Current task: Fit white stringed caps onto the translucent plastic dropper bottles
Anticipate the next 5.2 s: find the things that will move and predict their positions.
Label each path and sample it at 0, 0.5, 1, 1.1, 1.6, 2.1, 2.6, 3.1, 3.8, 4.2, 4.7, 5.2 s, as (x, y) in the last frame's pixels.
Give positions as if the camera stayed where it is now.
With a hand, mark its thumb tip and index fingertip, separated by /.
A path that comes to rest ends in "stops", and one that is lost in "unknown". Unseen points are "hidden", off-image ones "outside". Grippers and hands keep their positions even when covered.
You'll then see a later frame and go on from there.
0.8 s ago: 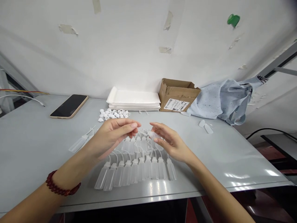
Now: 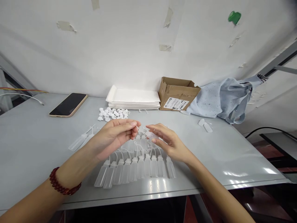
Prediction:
translucent dropper bottle: (153, 136) (152, 136) (153, 134) (154, 132) (156, 135) (167, 144) (178, 160) hidden hidden hidden hidden hidden
white stringed cap: (140, 131) (141, 132) (146, 125) (149, 122) (151, 120) (163, 127) hidden hidden hidden (169, 152) (168, 149) (168, 150)
left hand: (137, 123)/(140, 127) (139, 124)/(143, 128) (141, 127)/(146, 126) (145, 131)/(148, 126) (154, 141)/(156, 127) (164, 149)/(169, 137) (178, 167)/(177, 156) (180, 176)/(176, 169) (173, 174)/(169, 166) (174, 174)/(168, 166) (173, 174)/(168, 165) (174, 176)/(166, 165)
right hand: (153, 139)/(145, 127) (154, 141)/(144, 130) (156, 138)/(149, 129) (158, 137)/(151, 127) (159, 134)/(151, 125) (170, 142)/(163, 138) (178, 157)/(183, 160) (182, 146)/(189, 154) (180, 156)/(179, 161) (179, 160)/(178, 164) (178, 162)/(177, 165) (179, 163)/(178, 165)

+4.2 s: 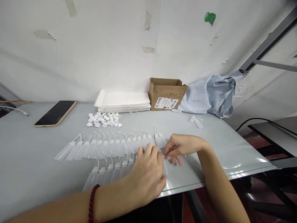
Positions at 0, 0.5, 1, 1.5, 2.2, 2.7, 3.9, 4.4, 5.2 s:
translucent dropper bottle: (176, 111) (176, 111) (176, 111) (176, 111) (176, 111) (176, 111) (174, 111) (132, 131) (132, 135)
white stringed cap: hidden hidden hidden hidden (133, 113) (134, 113) (120, 125) (123, 128) (126, 132)
left hand: (165, 173)/(159, 166) (164, 174)/(159, 165) (164, 176)/(156, 165) (155, 153)/(152, 144) (125, 116)/(126, 115) (126, 113)/(130, 117) (119, 127)/(123, 127) (123, 132)/(126, 134) (128, 136)/(129, 131)
right hand: (168, 159)/(168, 163) (168, 161)/(168, 164) (168, 161)/(169, 164) (170, 160)/(171, 162) (173, 138)/(175, 143) (179, 115)/(176, 111) (176, 113)/(173, 110) (134, 133)/(127, 119) (135, 136)/(126, 130)

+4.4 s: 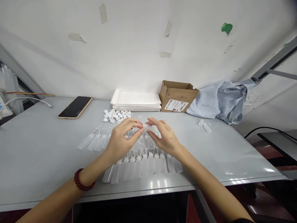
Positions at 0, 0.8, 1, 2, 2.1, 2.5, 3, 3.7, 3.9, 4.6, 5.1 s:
translucent dropper bottle: (150, 128) (149, 132) (149, 132) (152, 136) (152, 138) (157, 141) (177, 147) (186, 164) (185, 164) hidden hidden
white stringed cap: (142, 125) (143, 129) (144, 129) (147, 124) (147, 125) (153, 126) hidden hidden hidden hidden hidden
left hand: (142, 128)/(144, 130) (145, 132)/(146, 128) (145, 133)/(148, 129) (153, 143)/(151, 127) (152, 142)/(151, 129) (154, 145)/(159, 131) (178, 154)/(177, 141) (187, 168)/(180, 156) (186, 168)/(179, 158) (184, 168)/(176, 160) (183, 169)/(175, 160)
right hand: (150, 130)/(146, 117) (150, 134)/(144, 127) (151, 135)/(144, 128) (155, 133)/(146, 131) (154, 134)/(146, 132) (160, 137)/(155, 133) (179, 141)/(177, 143) (187, 155)/(188, 160) (186, 156)/(186, 161) (183, 156)/(183, 162) (183, 157)/(184, 161)

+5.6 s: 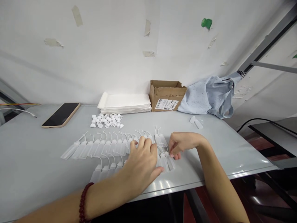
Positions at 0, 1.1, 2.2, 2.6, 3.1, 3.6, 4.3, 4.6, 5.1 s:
translucent dropper bottle: hidden hidden (188, 120) (185, 116) (178, 115) (134, 121) (139, 122) (140, 120) (135, 125)
left hand: (163, 166)/(155, 154) (113, 114)/(113, 114) (111, 114)/(113, 116) (111, 113)/(115, 115) (110, 112)/(113, 114) (120, 116)/(122, 116) (116, 115)/(119, 115) (118, 117)/(120, 116) (122, 119)/(124, 119)
right hand: (172, 158)/(174, 161) (190, 118)/(193, 117) (188, 120)/(188, 120) (185, 117)/(187, 116) (175, 117)/(176, 114) (135, 123)/(134, 121) (138, 123)/(136, 121) (138, 120)/(137, 117) (134, 127)/(133, 123)

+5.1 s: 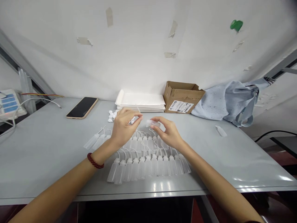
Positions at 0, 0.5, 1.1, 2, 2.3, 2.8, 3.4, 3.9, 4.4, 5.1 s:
translucent dropper bottle: (153, 124) (152, 126) (155, 125) (154, 124) (155, 124) (156, 122) (159, 131) (179, 136) (187, 142) (184, 144)
white stringed cap: (140, 112) (144, 116) (152, 117) (148, 123) (147, 123) (150, 115) (156, 117) hidden hidden hidden
left hand: (141, 117)/(144, 117) (145, 120)/(147, 119) (149, 124)/(152, 124) (149, 122)/(149, 120) (150, 122)/(152, 122) (151, 125)/(152, 120) (161, 136)/(160, 123) (183, 142)/(176, 131) (189, 147)/(182, 139) (186, 149)/(178, 142)
right hand: (152, 126)/(150, 122) (150, 128)/(149, 125) (150, 127)/(150, 124) (152, 127)/(152, 123) (152, 126)/(152, 121) (153, 124)/(153, 119) (159, 123)/(159, 125) (178, 129)/(180, 130) (186, 137)/(186, 139) (184, 139)/(183, 142)

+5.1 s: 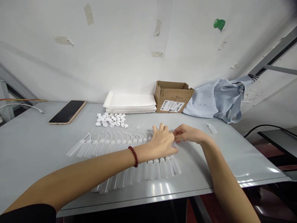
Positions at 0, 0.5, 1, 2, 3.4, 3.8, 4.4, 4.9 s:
translucent dropper bottle: (212, 128) (212, 128) (212, 128) (209, 122) (139, 137) (133, 135) stops
white stringed cap: (141, 126) (141, 126) (141, 122) (142, 113) (136, 124) (134, 127) (133, 126) (134, 124)
left hand: (177, 149)/(170, 143) (178, 149)/(169, 142) (164, 132)/(156, 130) (144, 118)/(145, 120) (133, 131)/(137, 133) (131, 127)/(132, 129) (135, 130)/(137, 133) (137, 132)/(138, 131)
right hand: (175, 140)/(174, 142) (174, 139)/(173, 142) (172, 139)/(174, 142) (209, 128)/(206, 124) (143, 132)/(138, 128) (138, 138)/(137, 130) (136, 140)/(141, 128) (134, 139)/(137, 129)

